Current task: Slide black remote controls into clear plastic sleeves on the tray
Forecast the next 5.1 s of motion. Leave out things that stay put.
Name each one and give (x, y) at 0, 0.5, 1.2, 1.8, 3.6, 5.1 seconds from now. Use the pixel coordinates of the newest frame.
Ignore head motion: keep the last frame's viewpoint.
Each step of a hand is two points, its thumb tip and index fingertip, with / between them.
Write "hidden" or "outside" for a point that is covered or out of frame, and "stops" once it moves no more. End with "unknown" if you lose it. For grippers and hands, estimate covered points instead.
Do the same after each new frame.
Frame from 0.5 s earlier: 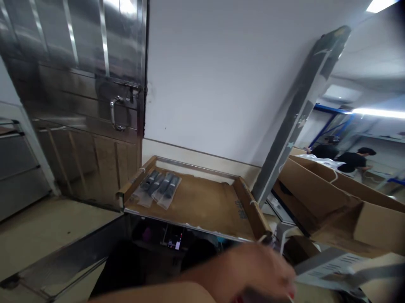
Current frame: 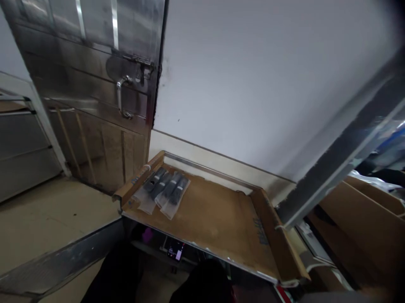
black remote control: (178, 191) (178, 191) (188, 194) (189, 194) (202, 200) (205, 198)
clear plastic sleeve: (176, 198) (176, 198) (185, 200) (185, 198) (198, 207) (201, 206)

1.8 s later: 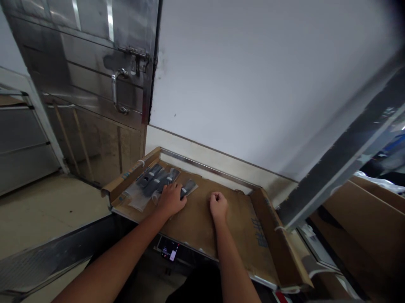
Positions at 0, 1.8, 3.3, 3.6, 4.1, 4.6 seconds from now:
black remote control: (184, 191) (198, 198) (201, 196) (199, 197) (207, 191) (202, 182)
clear plastic sleeve: (180, 195) (192, 205) (196, 204) (196, 205) (203, 194) (202, 189)
left hand: (184, 196)/(182, 190) (164, 261)/(172, 249) (169, 240)/(170, 241) (162, 233)/(160, 242) (198, 200)/(194, 202) (196, 197)/(193, 193)
right hand: (213, 195)/(211, 196) (206, 185)/(205, 187) (216, 185)/(211, 187) (213, 184)/(209, 188) (227, 187)/(221, 190) (219, 167)/(212, 173)

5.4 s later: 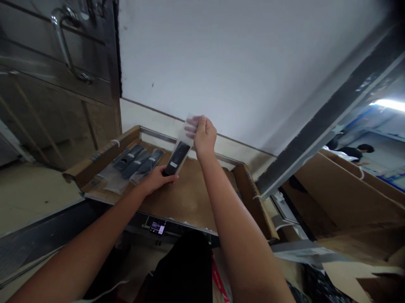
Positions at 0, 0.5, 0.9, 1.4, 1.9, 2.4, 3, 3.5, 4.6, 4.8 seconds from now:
black remote control: (176, 161) (167, 158) (169, 158) (169, 159) (169, 159) (169, 160) (192, 175) (215, 186) (222, 190) (222, 190)
clear plastic sleeve: (183, 144) (199, 180) (205, 194) (209, 189) (229, 190) (233, 193) stops
left hand: (179, 177)/(174, 176) (175, 167)/(169, 169) (176, 168)/(170, 170) (176, 168)/(169, 170) (176, 169)/(169, 170) (176, 168)/(169, 170) (175, 175)/(177, 181) stops

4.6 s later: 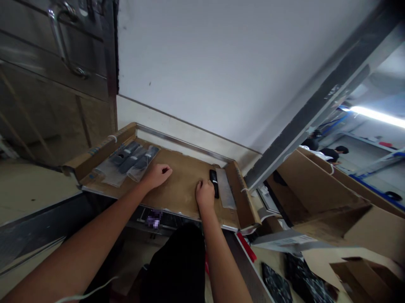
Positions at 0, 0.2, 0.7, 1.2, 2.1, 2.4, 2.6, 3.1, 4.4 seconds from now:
black remote control: (146, 157) (146, 157) (146, 157) (164, 168) (174, 180) (174, 178) (176, 175) (172, 167) (160, 156)
clear plastic sleeve: (142, 163) (142, 163) (142, 163) (157, 170) (169, 180) (170, 180) (175, 176) (183, 156) (178, 186)
left hand: (172, 171)/(170, 176) (172, 170)/(170, 175) (164, 166)/(166, 163) (165, 171)/(160, 164) (175, 186)/(168, 180) (173, 186)/(171, 176) (172, 183)/(172, 175) (169, 177)/(169, 173) (156, 167)/(156, 165)
right hand: (202, 182)/(199, 184) (201, 183)/(200, 184) (201, 183)/(199, 183) (200, 184)/(198, 184) (192, 181)/(191, 189) (195, 181)/(192, 186) (199, 173)/(196, 178) (204, 136)/(199, 141) (171, 177)/(182, 168)

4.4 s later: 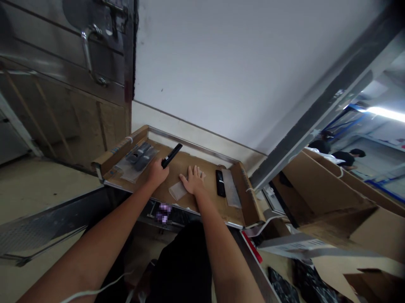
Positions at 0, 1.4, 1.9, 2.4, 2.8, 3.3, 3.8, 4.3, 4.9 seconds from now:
black remote control: (170, 157) (173, 158) (174, 158) (174, 158) (176, 159) (190, 169) (209, 173) (212, 179) (215, 181)
clear plastic sleeve: (187, 184) hidden (203, 192) (231, 188) stops
left hand: (166, 166)/(166, 165) (168, 167)/(168, 165) (168, 167)/(168, 165) (169, 168)/(169, 166) (173, 167)/(170, 165) (180, 180)/(184, 167) (179, 176)/(179, 174) stops

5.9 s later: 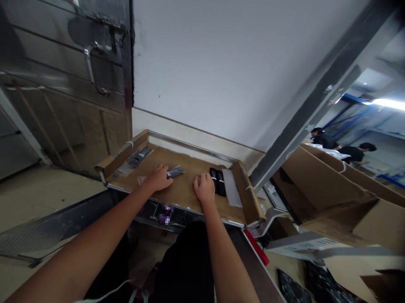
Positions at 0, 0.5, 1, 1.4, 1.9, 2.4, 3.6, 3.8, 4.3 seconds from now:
black remote control: (168, 174) (175, 177) (174, 174) (174, 174) (174, 174) (175, 175) (179, 174) (178, 173) (178, 166)
clear plastic sleeve: (161, 176) (169, 176) (167, 174) (167, 174) (167, 174) (168, 175) (173, 175) (174, 174) (178, 164)
right hand: (198, 178)/(199, 179) (190, 183)/(192, 186) (171, 210)/(174, 209) (180, 216)/(179, 213) (177, 216)/(176, 213) (187, 209)/(182, 210) (195, 169)/(192, 178) (195, 168)/(191, 175) (191, 149)/(190, 156)

